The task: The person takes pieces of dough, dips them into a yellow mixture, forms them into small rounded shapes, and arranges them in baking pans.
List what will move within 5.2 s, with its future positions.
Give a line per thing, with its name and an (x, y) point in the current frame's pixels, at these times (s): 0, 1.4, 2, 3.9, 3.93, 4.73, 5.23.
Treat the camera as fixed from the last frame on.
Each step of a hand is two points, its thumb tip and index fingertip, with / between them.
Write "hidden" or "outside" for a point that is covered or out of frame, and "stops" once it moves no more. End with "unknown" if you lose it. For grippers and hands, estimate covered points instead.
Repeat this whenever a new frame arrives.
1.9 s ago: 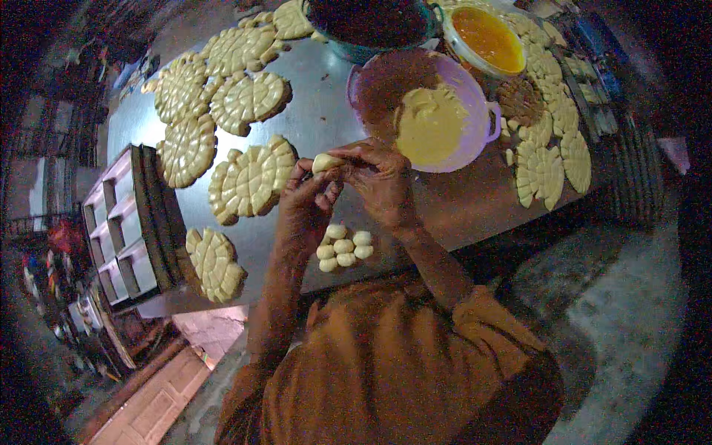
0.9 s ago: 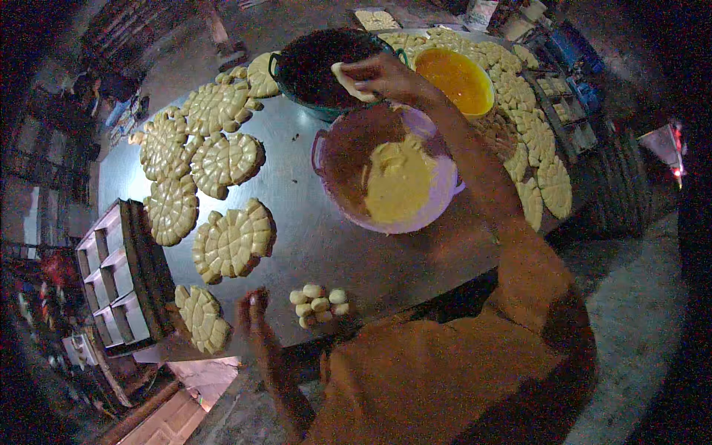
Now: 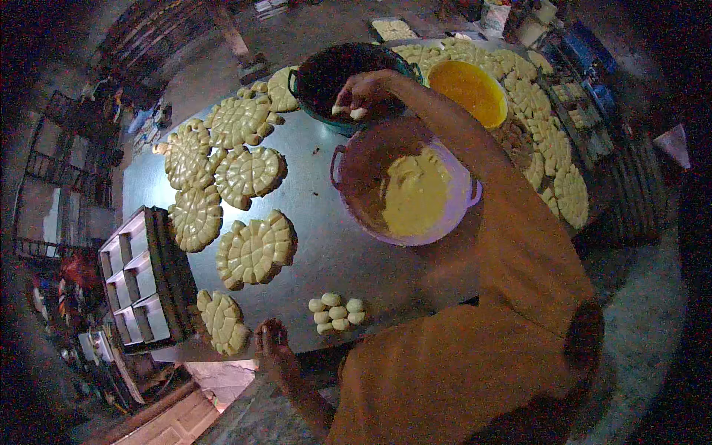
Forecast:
pale dough piece: (349, 111) (299, 348) (274, 340) (347, 343) (347, 342) (351, 286) (346, 292)
left hand: (268, 329)/(269, 321) (285, 348)/(288, 341) (272, 340)/(275, 327) (350, 347)/(327, 310) (351, 346)/(325, 307) (290, 332)/(280, 315) (324, 297)/(324, 285)
right hand: (352, 114)/(333, 111) (307, 340)/(296, 333) (279, 354)/(267, 347) (357, 339)/(359, 330) (357, 339)/(358, 327) (356, 287)/(355, 281) (338, 298)/(335, 286)

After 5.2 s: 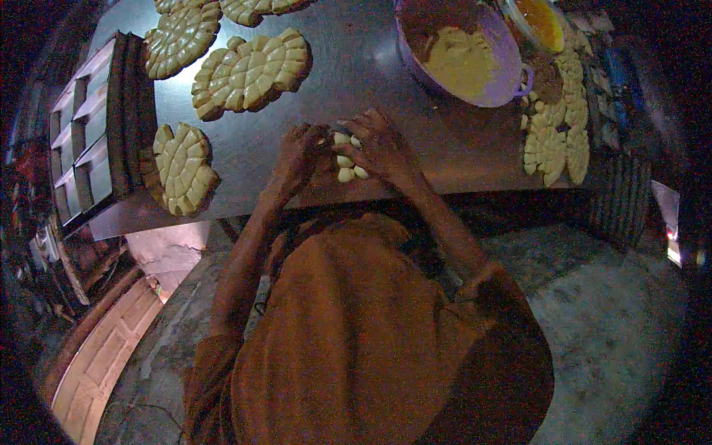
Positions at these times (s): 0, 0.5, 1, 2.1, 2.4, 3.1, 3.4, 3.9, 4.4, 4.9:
cluster of small dough balls: (345, 159) (346, 159) (338, 162) (117, 195) (97, 176) (97, 176) (108, 172) (108, 172) (98, 177) (98, 177)
pale dough piece: (356, 141) (360, 140) (339, 147) hidden hidden hidden hidden hidden hidden hidden
left hand: (324, 144)/(326, 129) (338, 178)/(330, 130) (325, 179)/(326, 141) (116, 208)/(120, 188) (102, 184)/(100, 172) (107, 188)/(97, 153) (114, 182)/(108, 158) (114, 185)/(107, 160) (89, 188)/(81, 169) (161, 207)/(167, 198)
right hand: (346, 144)/(347, 129) (351, 158)/(346, 123) (343, 186)/(338, 140) (132, 198)/(132, 173) (108, 183)/(99, 160) (111, 177)/(97, 153) (122, 181)/(109, 166) (127, 174)/(116, 160) (160, 94)/(166, 82) (296, 48)/(294, 38)

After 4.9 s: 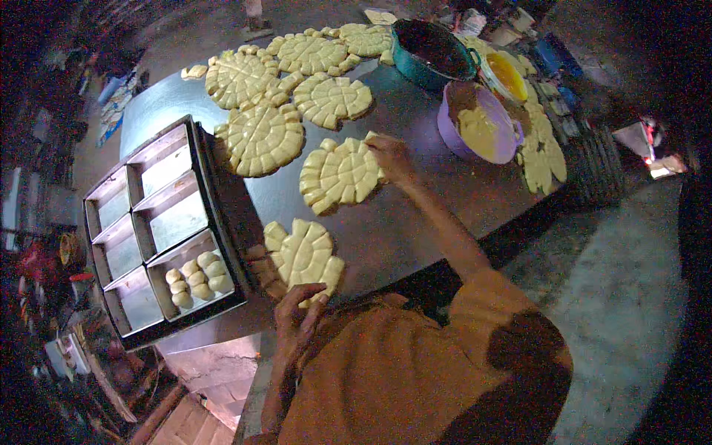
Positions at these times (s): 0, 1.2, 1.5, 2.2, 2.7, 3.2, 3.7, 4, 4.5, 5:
pale dough piece: (372, 140) (461, 237) (490, 163) (480, 165) (462, 182) (443, 197) (433, 206) (434, 216) (435, 221) (433, 202)
left hand: (323, 295)/(322, 287) (485, 209)/(469, 194) (439, 200)/(433, 195) (411, 217)/(408, 216) (450, 190)/(455, 193) (438, 203)/(436, 200) (427, 208)/(424, 201) (439, 217)/(420, 203) (425, 209)/(424, 208) (430, 205)/(423, 196)
right hand: (374, 150)/(370, 141) (457, 244)/(450, 237) (496, 189)/(489, 183) (485, 165)/(473, 161) (486, 187)/(463, 159) (457, 199)/(444, 174) (448, 215)/(445, 200) (450, 225)/(443, 212) (454, 220)/(449, 213) (447, 202)/(446, 190)

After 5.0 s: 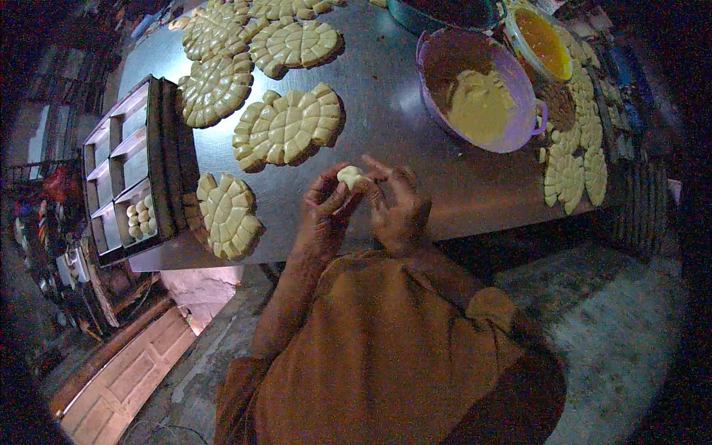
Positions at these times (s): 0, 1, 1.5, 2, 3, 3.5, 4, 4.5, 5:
pale dough piece: (352, 178) (357, 191) (359, 199) (354, 208) (356, 186) stops
pale dough piece: hidden hidden hidden hidden (285, 78) (328, 147) (437, 91) (458, 85) (436, 95)
left hand: (343, 182)/(346, 168) (351, 189)/(355, 182) (358, 201)/(359, 197) (359, 211)/(340, 166) (284, 90)/(284, 88) (333, 161)/(306, 135) (351, 147)/(363, 138) (301, 172)/(306, 171) (315, 165)/(321, 165)
right hand: (364, 183)/(365, 167) (359, 196)/(350, 177) (362, 194)/(363, 196) (361, 197)/(357, 178) (350, 142)/(347, 132) (330, 168)/(330, 153) (440, 97)/(432, 84) (451, 84)/(445, 76) (436, 80)/(429, 73)

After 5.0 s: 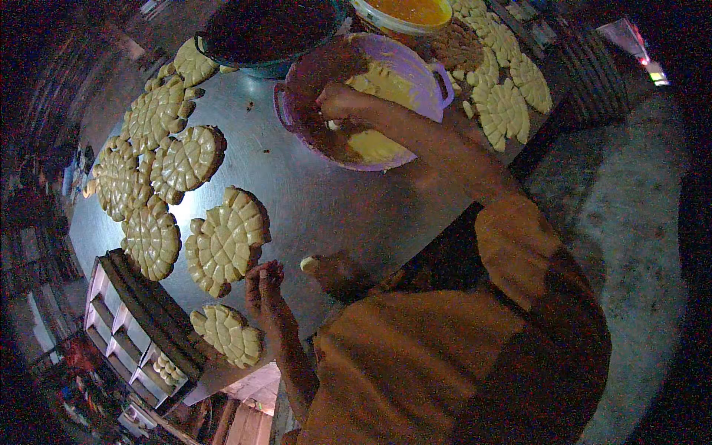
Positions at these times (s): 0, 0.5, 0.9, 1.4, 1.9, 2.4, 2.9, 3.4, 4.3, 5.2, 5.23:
pale dough piece: (334, 122) (329, 135) (322, 135) (318, 224) (315, 262) (310, 295) (290, 288) (286, 293) (297, 287) (316, 279) (315, 274)
left hand: (264, 273)/(269, 267) (263, 273)/(269, 269) (269, 278)/(275, 274) (307, 252)/(326, 239) (287, 269)/(300, 257) (309, 287)/(305, 278) (282, 273)/(291, 257) (288, 286)/(281, 264) (300, 284)/(305, 276) (270, 281)/(258, 270) (262, 277)/(252, 269)
right hand: (324, 109)/(315, 105) (318, 126)/(307, 120) (313, 132)/(309, 128) (336, 221)/(309, 179) (344, 246)/(329, 222) (326, 275)/(307, 273) (317, 297)/(290, 287) (297, 281)/(293, 267) (302, 279)/(295, 268) (332, 276)/(316, 271) (332, 273)/(316, 271)

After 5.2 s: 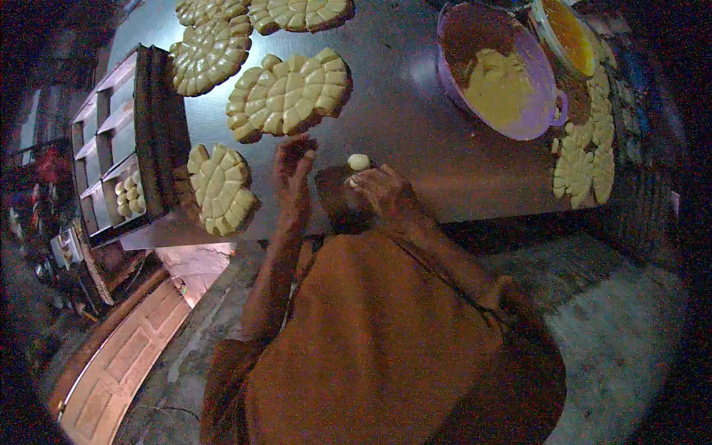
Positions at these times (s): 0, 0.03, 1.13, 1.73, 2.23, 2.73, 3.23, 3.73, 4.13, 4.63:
pale dough piece: hidden hidden (316, 90) (413, 148) (439, 166) (436, 183) (489, 115) (498, 128) (443, 118) (406, 121)
small dough scrap: hidden hidden hidden (374, 132) (391, 85) (385, 82) stops
left hand: (314, 151)/(306, 136) (308, 143)/(300, 131) (314, 100)/(309, 94) (397, 145)/(393, 136) (404, 94)/(400, 68) (493, 189)/(494, 148) (369, 153)/(372, 149) (371, 152)/(375, 150) (415, 134)/(434, 136) (387, 119)/(392, 112)
right hand: (365, 191)/(355, 176) (366, 189)/(354, 176) (325, 80)/(316, 77) (436, 157)/(422, 144) (443, 174)/(443, 156) (460, 191)/(458, 170) (492, 114)/(482, 106) (502, 122)/(489, 114) (458, 141)/(447, 83) (427, 143)/(423, 117)

